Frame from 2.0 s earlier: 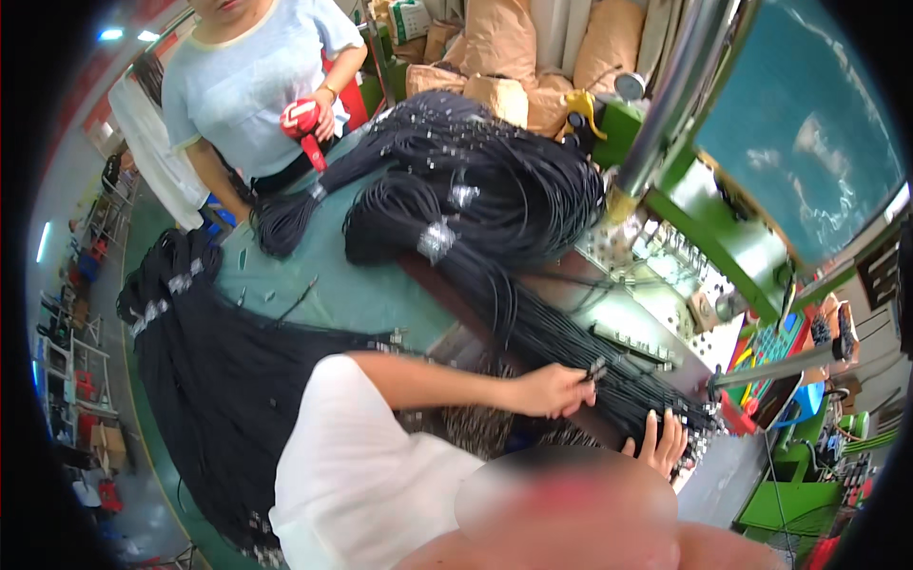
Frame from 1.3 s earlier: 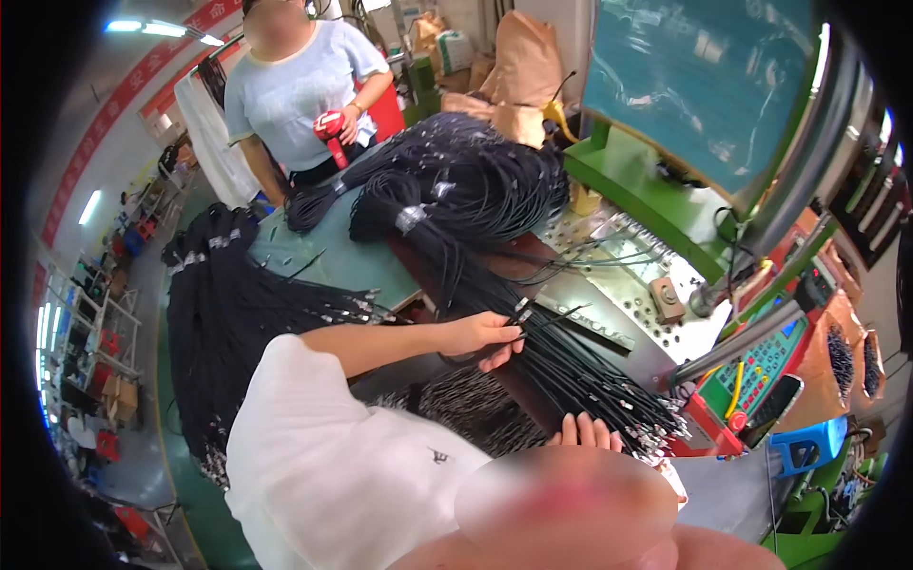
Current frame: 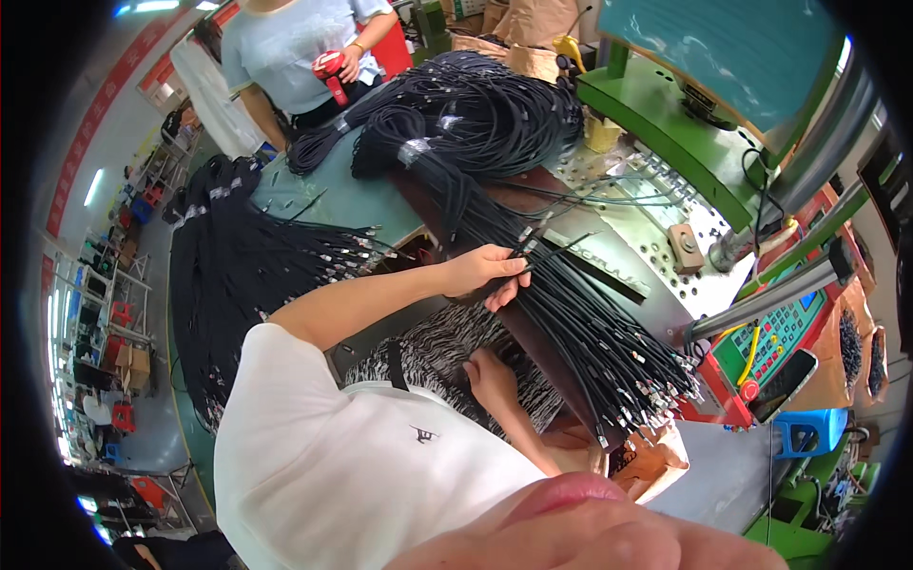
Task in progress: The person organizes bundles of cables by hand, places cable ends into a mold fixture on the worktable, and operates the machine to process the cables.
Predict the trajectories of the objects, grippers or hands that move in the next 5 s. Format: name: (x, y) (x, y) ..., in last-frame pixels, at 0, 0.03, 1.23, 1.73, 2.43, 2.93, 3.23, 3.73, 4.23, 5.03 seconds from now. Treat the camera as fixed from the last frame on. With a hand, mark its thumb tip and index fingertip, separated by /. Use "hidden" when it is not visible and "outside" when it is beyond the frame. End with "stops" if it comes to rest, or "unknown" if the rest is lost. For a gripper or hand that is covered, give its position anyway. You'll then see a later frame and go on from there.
small bunch of black cables: (519, 252) (521, 251) (518, 265) (521, 261) (529, 261) (529, 251) (535, 242) (529, 252) (532, 260) (556, 282)
left hand: (524, 262)/(521, 285) (523, 262)/(521, 286) (519, 276)/(507, 304) (524, 272)/(521, 296) (538, 271)/(536, 297) (550, 230)/(550, 259) (543, 232)/(542, 262) (537, 217)/(554, 256) (544, 233)/(545, 268) (555, 261)/(569, 304)
right hand: (464, 362)/(475, 362) (465, 366)/(476, 365) (608, 346)/(624, 326) (613, 345)/(627, 326) (632, 300)/(638, 285) (593, 280)/(604, 269) (603, 236)/(605, 212) (587, 270)/(589, 256) (587, 266)/(585, 253) (601, 281)/(603, 274)

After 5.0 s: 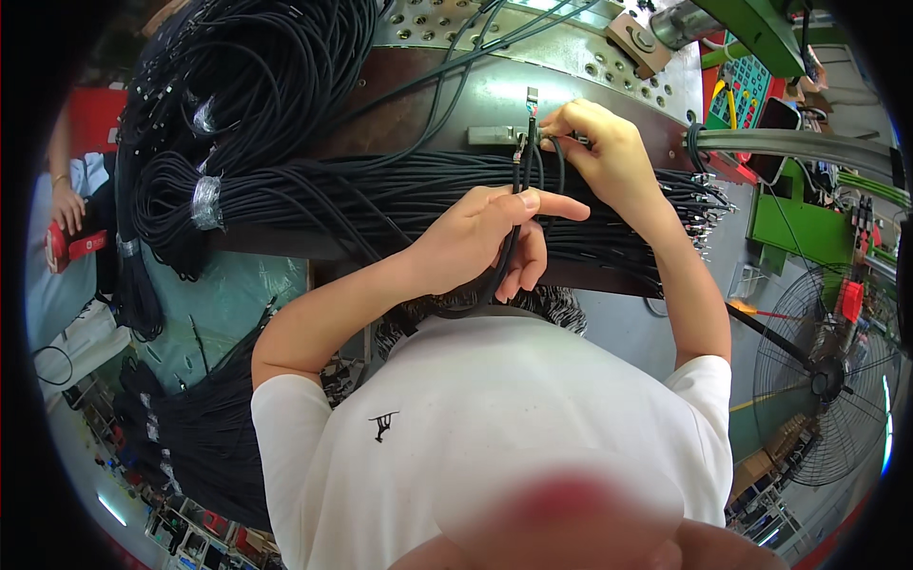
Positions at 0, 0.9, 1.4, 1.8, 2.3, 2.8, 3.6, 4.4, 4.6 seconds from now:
metal fixture bar: outside outside outside outside outside (530, 49) (506, 65) stops
small bunch of black cables: (528, 192) (565, 179) (591, 201) (552, 211) stops
small bunch of black cables: (464, 57) (464, 57) (464, 57) (507, 37) (547, 63) (313, 211) hidden hidden hidden
black cable with metal plug: hidden hidden hidden hidden hidden hidden hidden (679, 185) (642, 162)
left hand: (532, 191)/(573, 217) (583, 182)/(567, 237) (583, 176)/(553, 202) outside/(532, 6) (565, 10)/(590, 52) (184, 137)/(207, 170) (159, 68)/(185, 67) (463, 74)/(484, 27) (617, 180)/(624, 161)
right hand: (563, 139)/(566, 133) (591, 150)/(593, 140) (613, 149)/(614, 137) (621, 115)/(615, 94) outside/(631, 2) (570, 58)/(575, 76) (691, 164)/(688, 151) (683, 187)/(690, 179) (656, 157)/(663, 147)

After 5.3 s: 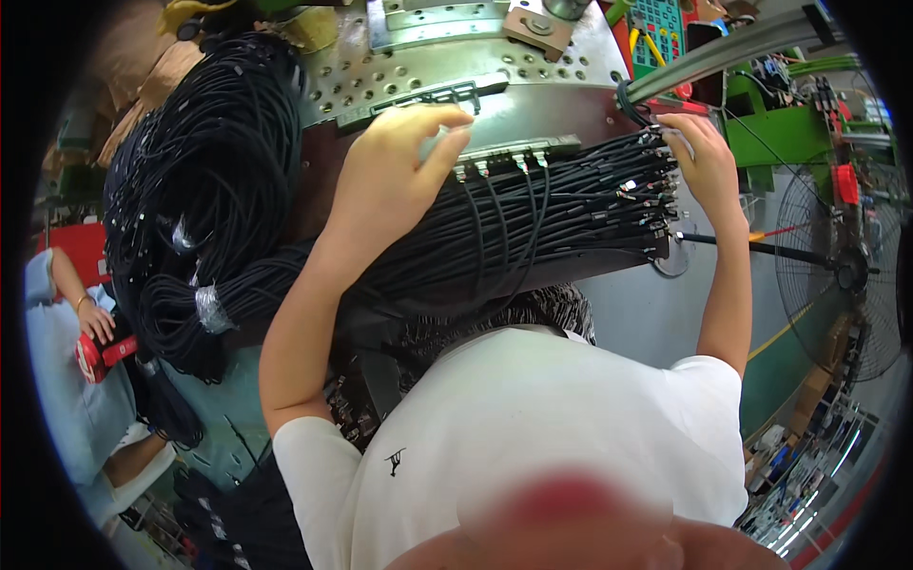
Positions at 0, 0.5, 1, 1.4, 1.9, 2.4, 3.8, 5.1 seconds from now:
metal fixture bar: (506, 154) (398, 169) (333, 209) stops
small bunch of black cables: (511, 221) (427, 237) (382, 288) stops
black cable with metal plug: (649, 131) (634, 98) (358, 66) (281, 59) (315, 64) (319, 61) (374, 43) (360, 69)
left hand: (454, 139)/(458, 123) (349, 182)/(350, 158) (363, 75)/(428, 105) (274, 97)/(308, 157) (298, 98)/(330, 166) (307, 90)/(340, 153) (351, 64)/(390, 120) (338, 103)/(399, 172)
right hand: (670, 135)/(667, 124) (686, 117)/(702, 82) (333, 31)/(320, 21) (281, 33)/(273, 54) outside/(296, 15) outside/(294, 9) outside (492, 165)/outside

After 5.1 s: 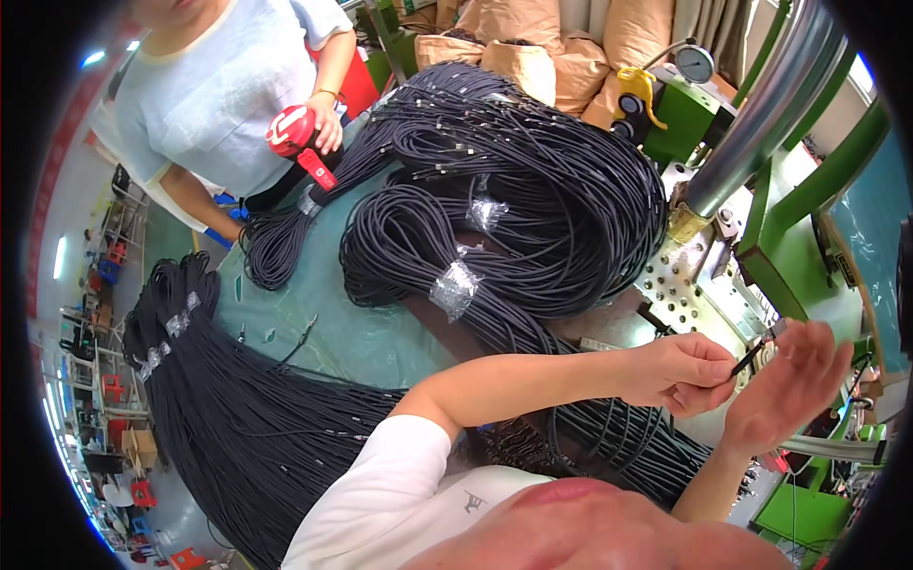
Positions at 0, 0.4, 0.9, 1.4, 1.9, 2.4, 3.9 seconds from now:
metal fixture bar: (599, 346) hidden hidden hidden hidden hidden (683, 380)
left hand: (729, 361)/(705, 408) (732, 359)/(709, 402) (735, 352)/(711, 389) (727, 356)/(702, 397) (728, 364)/(700, 398) (730, 349)/(732, 386) (712, 375)/(721, 377)
right hand: (763, 459)/(844, 336) (779, 336)/(754, 327) (781, 329)/(755, 304) (784, 346)/(751, 312) (782, 354)/(749, 354) (777, 342)/(746, 345) unknown

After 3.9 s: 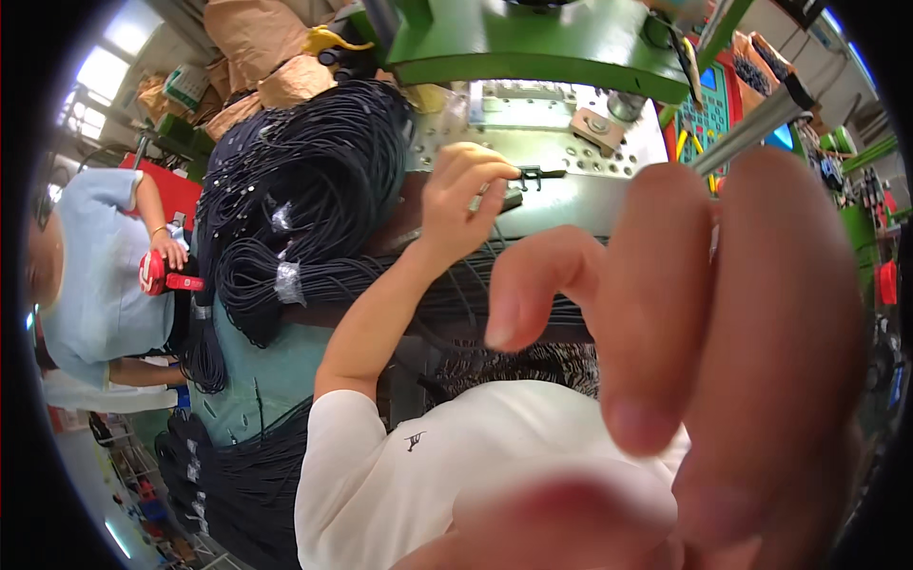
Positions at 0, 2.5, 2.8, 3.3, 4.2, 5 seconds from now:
metal fixture bar: (502, 205) (536, 229) (503, 218) (494, 112) (521, 94) (530, 105)
small bunch of black cables: (471, 285) (539, 273) (521, 278) (549, 200) (532, 172) (530, 183)
left hand: (501, 180)/(508, 174) (501, 229)/(489, 220) (505, 230)/(487, 213) (513, 157)/(548, 184) (496, 93)/(507, 100) (506, 99)/(493, 91)
right hand: (636, 549)/outside (661, 167)/(684, 103) (504, 217)/(494, 200) (518, 121)/(515, 116) (558, 87)/(549, 70) (556, 102)/(560, 95)

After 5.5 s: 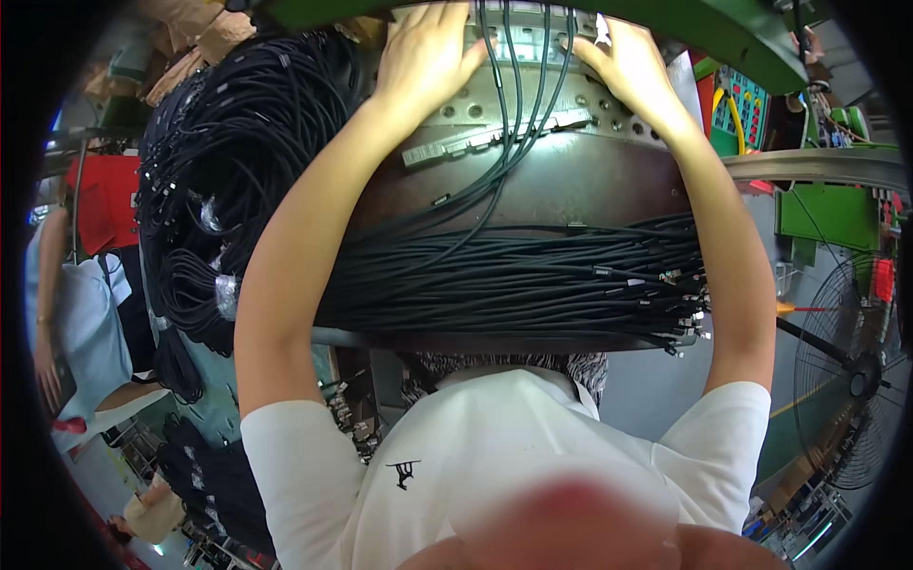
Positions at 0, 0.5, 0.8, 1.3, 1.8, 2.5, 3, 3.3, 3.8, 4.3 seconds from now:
metal fixture bar: (528, 23) (510, 31) (510, 31) (510, 31) (510, 31) (510, 31) (510, 31) hidden hidden hidden
left hand: (489, 45)/(467, 10) (396, 341)/(390, 318) (395, 318)/(392, 305) (411, 319)/(402, 296) (397, 308)/(378, 274) (392, 312)/(385, 290) (386, 308)/(380, 290) (402, 302)/(392, 286) (464, 392)/(463, 374) (606, 365)/(625, 308)
right hand: (577, 52)/(586, 26) (658, 333)/(664, 311) (647, 313)/(656, 291) (707, 282)/(711, 261) (719, 126)/(734, 96) (667, 219)/(666, 201) (633, 307)/(632, 293) (648, 283)/(648, 268) (725, 242)/(725, 214) (573, 110)/(540, 88)

